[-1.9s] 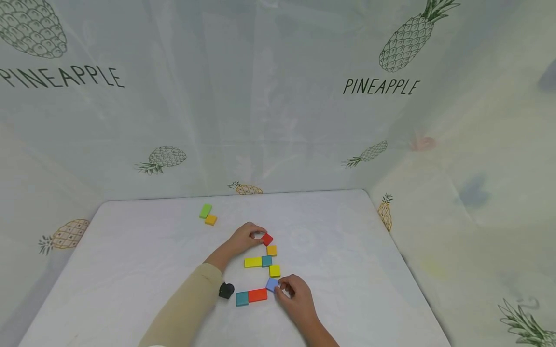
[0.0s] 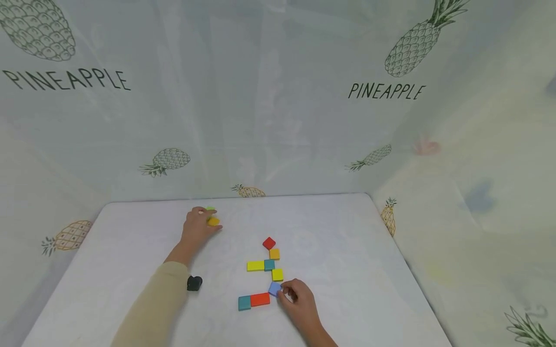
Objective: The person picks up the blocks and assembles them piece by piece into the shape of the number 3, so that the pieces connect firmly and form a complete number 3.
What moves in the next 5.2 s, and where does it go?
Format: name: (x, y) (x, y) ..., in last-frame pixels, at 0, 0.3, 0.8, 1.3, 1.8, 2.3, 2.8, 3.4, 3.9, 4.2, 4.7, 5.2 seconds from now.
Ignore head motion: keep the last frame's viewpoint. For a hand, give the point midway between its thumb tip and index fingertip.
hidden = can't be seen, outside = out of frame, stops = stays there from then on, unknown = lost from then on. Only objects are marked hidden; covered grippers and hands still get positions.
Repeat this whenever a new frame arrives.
light green rectangular block: (209, 210) (209, 210) (209, 213) (201, 220) (199, 229) (200, 236) (202, 237) (218, 240) (237, 241) (245, 239) (252, 238) (254, 240)
left hand: (216, 222) (213, 221) (211, 225) (201, 229) (197, 233) (197, 240) (195, 244) (211, 246) (231, 247) (239, 244) (246, 243) (248, 245)
right hand: (279, 295) (279, 295) (279, 295) (278, 295) (278, 294) (281, 278) (276, 265) stops

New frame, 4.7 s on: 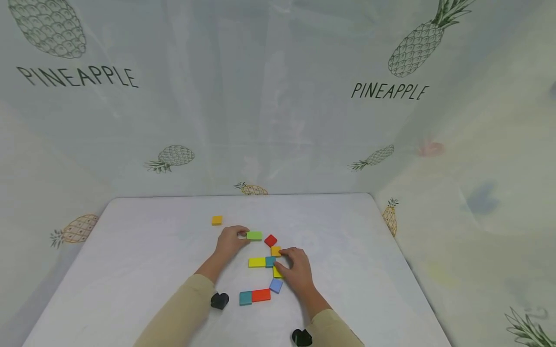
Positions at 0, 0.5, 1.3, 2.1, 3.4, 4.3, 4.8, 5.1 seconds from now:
orange square block: (217, 220) (217, 220) (217, 220) (217, 220) (217, 220) (218, 220) (222, 224) (228, 226)
left hand: (249, 240) (250, 241) (252, 240) (251, 239) (216, 223) (215, 224) (220, 229) (226, 230)

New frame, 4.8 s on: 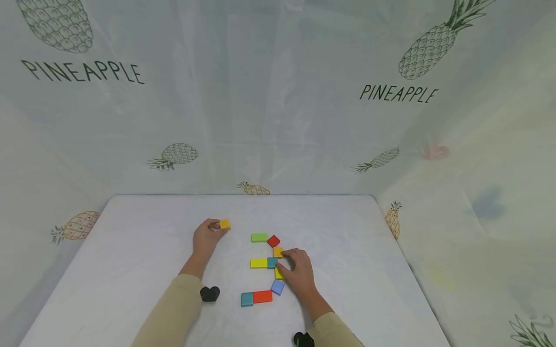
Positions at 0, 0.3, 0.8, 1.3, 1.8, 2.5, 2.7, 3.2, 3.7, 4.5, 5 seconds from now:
orange square block: (224, 224) (231, 226) (241, 231) (245, 236) stops
left hand: (222, 229) (229, 230) (240, 235) (244, 240) stops

